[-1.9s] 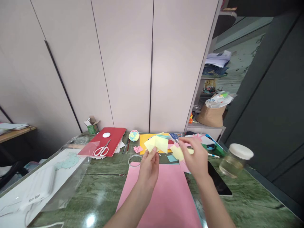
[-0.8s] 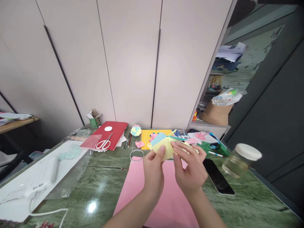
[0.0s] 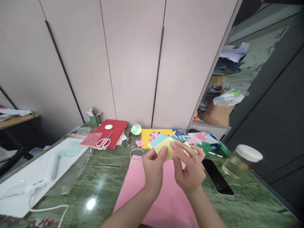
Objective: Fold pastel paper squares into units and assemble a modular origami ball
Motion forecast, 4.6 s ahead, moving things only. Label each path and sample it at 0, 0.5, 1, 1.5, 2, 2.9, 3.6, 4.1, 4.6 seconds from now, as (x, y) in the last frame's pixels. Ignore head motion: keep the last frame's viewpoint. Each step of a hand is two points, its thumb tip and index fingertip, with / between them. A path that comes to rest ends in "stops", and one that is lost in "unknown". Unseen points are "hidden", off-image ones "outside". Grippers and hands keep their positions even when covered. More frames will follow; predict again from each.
yellow and blue origami assembly: (164, 146) (168, 146) (180, 147) (177, 153) (177, 153) (175, 150) (164, 144) (160, 139) (174, 142)
left hand: (166, 147)/(168, 151) (160, 140)/(170, 143) (174, 157)/(172, 151) (162, 154)/(174, 151) (168, 158)/(176, 152) (168, 157)/(163, 157) (162, 145)/(165, 142) (158, 143)/(160, 139) (169, 146)/(170, 140)
right hand: (177, 154)/(173, 154) (179, 144)/(175, 142) (192, 143)/(188, 142) (190, 152)/(185, 149) (189, 151)/(186, 149) (192, 152)/(190, 148) (173, 157)/(168, 153) (168, 150)/(175, 137) (179, 145)/(176, 137)

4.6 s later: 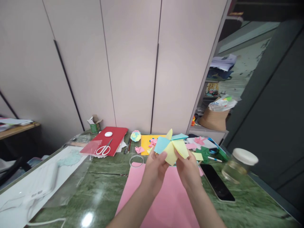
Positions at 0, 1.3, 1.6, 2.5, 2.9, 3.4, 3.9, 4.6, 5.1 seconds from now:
yellow and blue origami assembly: (171, 147) (166, 152) (165, 151) (159, 150) (159, 151) (159, 152) (159, 151) (163, 150) (166, 149)
left hand: (165, 151)/(166, 145) (164, 150)/(161, 140) (163, 150)/(161, 141) (159, 149)/(154, 144) (159, 150)/(154, 146) (161, 151)/(153, 142) (159, 150)/(152, 141) (160, 149)/(158, 142) (165, 151)/(160, 140)
right hand: (175, 150)/(172, 143) (172, 151)/(169, 147) (173, 150)/(170, 144) (172, 154)/(171, 152) (169, 157)/(165, 156) (170, 160)/(163, 159) (165, 162)/(162, 158) (169, 152)/(164, 148) (167, 153)/(166, 147)

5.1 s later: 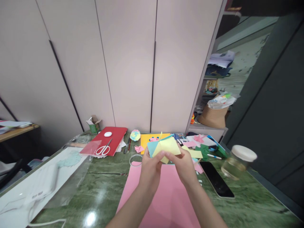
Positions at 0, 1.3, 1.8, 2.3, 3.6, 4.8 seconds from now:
yellow and blue origami assembly: (164, 148) (169, 151) (168, 150) (169, 151) (165, 145) (169, 199)
left hand: (163, 150)/(158, 139) (171, 155)/(162, 145) (172, 156)/(162, 146) (172, 155)/(163, 147) (170, 152)/(157, 137) (146, 159)/(145, 156)
right hand: (166, 152)/(164, 145) (170, 154)/(167, 148) (170, 153)/(167, 147) (169, 154)/(168, 150) (176, 147)/(169, 144) (176, 159)/(179, 163)

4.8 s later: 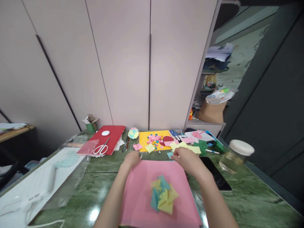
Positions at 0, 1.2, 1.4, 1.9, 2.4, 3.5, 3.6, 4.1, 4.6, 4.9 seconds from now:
yellow and blue origami assembly: (164, 194) (164, 194) (164, 194) (164, 194) (164, 194) (169, 149) (174, 148) (158, 151) (166, 144) (166, 147)
thin white tape roll: (137, 155) (152, 143) (151, 144) (151, 142) (135, 138) (129, 164) stops
left hand: (144, 157)/(143, 154) (157, 155)/(160, 152) (158, 156)/(160, 155) (158, 156)/(161, 161) (146, 146)/(145, 147) (153, 151)/(156, 163) (157, 152)/(166, 167) (151, 141)/(154, 131) (152, 144)/(157, 139) (147, 140)/(164, 137)
right hand: (174, 156)/(176, 160) (172, 149)/(167, 142) (169, 150)/(164, 148) (167, 155)/(166, 157) (168, 166)/(163, 150) (182, 141)/(195, 124) (185, 142)/(194, 130) (174, 155)/(171, 158) (182, 145)/(196, 135) (183, 151)/(181, 150)

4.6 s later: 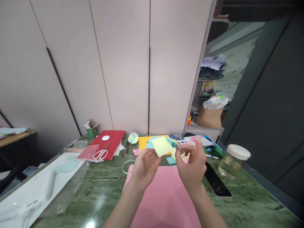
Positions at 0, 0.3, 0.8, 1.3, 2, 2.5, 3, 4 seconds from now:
yellow and blue origami assembly: (162, 146) (161, 149) (157, 152) (158, 155) (160, 175) (170, 150) (162, 153) (152, 152)
left hand: (152, 148)/(156, 143) (146, 144)/(162, 141) (153, 149)/(156, 140) (155, 156)/(158, 150) (154, 157)/(163, 155) (161, 154)/(164, 152) (162, 156)/(162, 146) (156, 152)/(155, 143)
right hand: (179, 149)/(191, 140) (180, 155)/(178, 153) (173, 161)/(186, 150) (172, 162)/(169, 163) (169, 162)/(174, 133) (182, 150)/(206, 135) (175, 151)/(192, 132) (169, 158)/(163, 154)

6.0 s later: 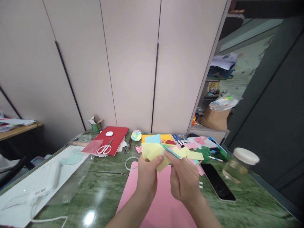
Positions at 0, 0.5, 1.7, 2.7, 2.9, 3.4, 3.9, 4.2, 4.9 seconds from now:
yellow and blue origami assembly: (158, 153) (159, 153) (171, 155) (171, 155) (169, 154) (162, 148) (162, 149) (163, 151) (164, 152)
left hand: (164, 155)/(158, 143) (163, 158)/(162, 147) (174, 158)/(174, 149) (173, 159)/(173, 149) (170, 157)/(170, 147) (165, 151)/(162, 142) (169, 157)/(167, 149) (170, 157)/(170, 151) (172, 161)/(171, 153)
right hand: (174, 169)/(166, 153) (182, 179)/(185, 166) (175, 154)/(175, 147) (175, 156)/(174, 154) (173, 158)/(172, 151) (186, 155)/(187, 153) (179, 156)/(176, 152) (178, 157)/(174, 153) (180, 158)/(177, 157)

